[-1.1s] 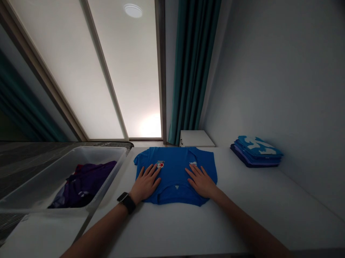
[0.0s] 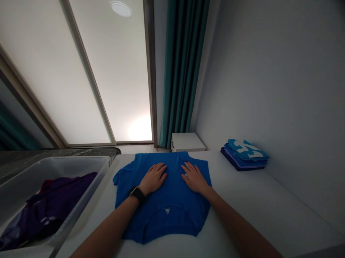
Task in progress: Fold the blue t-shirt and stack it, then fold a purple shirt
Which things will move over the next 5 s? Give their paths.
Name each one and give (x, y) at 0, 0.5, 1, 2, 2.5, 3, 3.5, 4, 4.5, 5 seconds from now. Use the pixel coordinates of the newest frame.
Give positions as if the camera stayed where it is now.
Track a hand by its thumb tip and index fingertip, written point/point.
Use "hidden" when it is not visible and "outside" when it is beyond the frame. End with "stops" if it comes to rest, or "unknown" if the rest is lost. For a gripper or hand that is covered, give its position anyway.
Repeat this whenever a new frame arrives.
blue t-shirt with chest logos: (169, 183) (171, 184) (171, 184) (177, 185) (168, 185) (170, 183) (166, 176) (168, 169) (167, 168) (172, 179)
left hand: (167, 174)/(167, 166) (167, 174)/(168, 166) (167, 175)/(168, 167) (149, 169)/(146, 161) (132, 175)/(126, 171) (138, 166)/(136, 162) (134, 153)/(134, 152) (132, 159)/(136, 155) (127, 168)/(130, 164) (119, 190)/(121, 188)
right hand: (181, 174)/(181, 165) (196, 174)/(202, 166) (186, 170)/(187, 163) (187, 171)/(189, 163) (190, 172)/(191, 164) (208, 165)/(211, 162) (202, 154)/(200, 148) (205, 158)/(201, 159) (205, 162)/(201, 162) (220, 183)/(216, 179)

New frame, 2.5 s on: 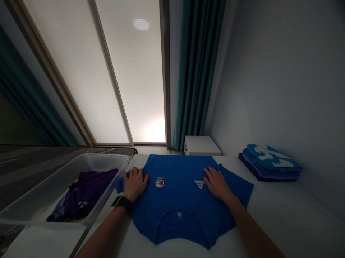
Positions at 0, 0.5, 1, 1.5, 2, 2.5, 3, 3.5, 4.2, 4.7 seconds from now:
blue t-shirt with chest logos: (180, 188) (182, 186) (179, 178) (180, 171) (179, 171) (184, 182) (182, 182) (182, 195) (183, 202) (182, 202)
left hand: (147, 174)/(142, 170) (152, 166)/(151, 163) (149, 153)/(149, 153) (147, 160)/(151, 156) (143, 167)/(145, 164) (136, 187)/(138, 185) (161, 174)/(160, 165) (159, 189)/(158, 176) (158, 172)/(156, 163) (156, 162)/(152, 156)
right hand: (204, 177)/(205, 169) (224, 171)/(227, 168) (216, 158)/(214, 152) (220, 163)/(215, 164) (220, 168)/(215, 167) (237, 192)/(232, 187) (201, 175)/(201, 167) (203, 190)/(203, 177) (208, 190)/(206, 177) unknown

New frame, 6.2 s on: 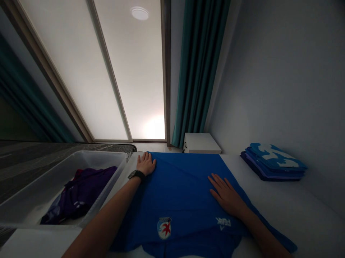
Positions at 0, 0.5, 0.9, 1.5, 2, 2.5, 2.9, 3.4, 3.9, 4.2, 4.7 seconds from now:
blue t-shirt with chest logos: (184, 201) (185, 201) (185, 197) (184, 196) (185, 192) (184, 192) (183, 191) (184, 192) (184, 190) stops
left hand: (155, 159)/(150, 154) (164, 168)/(161, 159) (164, 162)/(161, 155) (167, 172)/(165, 163) (168, 168)/(165, 159) (171, 162)/(170, 155) (177, 160)/(174, 153) (160, 158)/(156, 152) (158, 157)/(152, 151) (159, 157)/(153, 152) (180, 194)/(181, 180)

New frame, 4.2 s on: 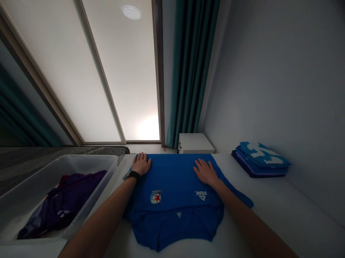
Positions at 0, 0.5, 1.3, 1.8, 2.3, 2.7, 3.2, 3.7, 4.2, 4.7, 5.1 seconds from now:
blue t-shirt with chest logos: (177, 191) (176, 192) (177, 187) (177, 188) (178, 203) stops
left hand: (151, 159)/(146, 154) (172, 197)/(174, 181) (172, 188)/(173, 180) (170, 189)/(171, 185) (168, 213)/(170, 195) (168, 213)/(171, 193) (169, 216)/(170, 195) (167, 216)/(169, 195) (170, 213)/(171, 193) (205, 183)/(208, 180) (206, 183)/(209, 181)
right hand: (194, 167)/(196, 161) (187, 191)/(187, 181) (187, 181)/(185, 175) (188, 183)/(186, 177) (192, 205)/(191, 189) stops

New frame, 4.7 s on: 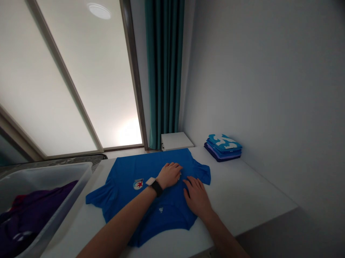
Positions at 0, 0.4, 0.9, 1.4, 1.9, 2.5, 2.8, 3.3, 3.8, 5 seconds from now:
blue t-shirt with chest logos: (151, 187) (151, 187) (152, 184) (153, 184) (152, 185) (152, 185) (152, 184) (152, 184) (152, 184) (156, 179)
left hand: (180, 172)/(184, 169) (182, 172)/(185, 171) (183, 172)/(185, 171) (183, 172)/(185, 171) (183, 172)/(186, 171) (183, 172)/(185, 171) (183, 172)/(185, 171) (182, 172)/(185, 171) (183, 172)/(186, 171) (194, 159)/(195, 159)
right hand: (186, 188)/(183, 181) (186, 188)/(182, 181) (207, 175)/(209, 174) (214, 164)/(213, 165) (217, 171)/(214, 169) (205, 163)/(206, 163) (206, 163)/(206, 165) (207, 164)/(207, 164) (209, 162)/(211, 156) (210, 167)/(210, 164)

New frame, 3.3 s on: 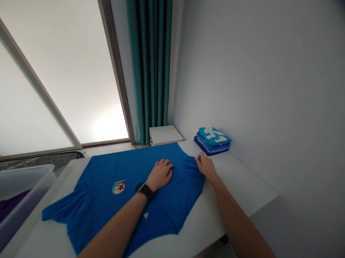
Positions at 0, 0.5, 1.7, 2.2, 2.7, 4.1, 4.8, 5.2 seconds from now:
blue t-shirt with chest logos: (133, 189) (134, 189) (138, 184) (141, 177) (140, 178) (140, 178) (137, 178) (138, 176)
left hand: (171, 170)/(174, 168) (172, 169)/(175, 168) (184, 154)/(185, 155) (183, 155)/(185, 156) (183, 155)/(184, 156) (183, 154)/(185, 155) (169, 153)/(171, 156) (170, 154)/(172, 157)
right hand: (197, 159)/(197, 159) (199, 157)/(201, 151) (200, 162)/(200, 159) (184, 170)/(182, 166) (177, 196)/(176, 177) (203, 169)/(198, 165) (206, 170)/(201, 166) (191, 186)/(180, 186)

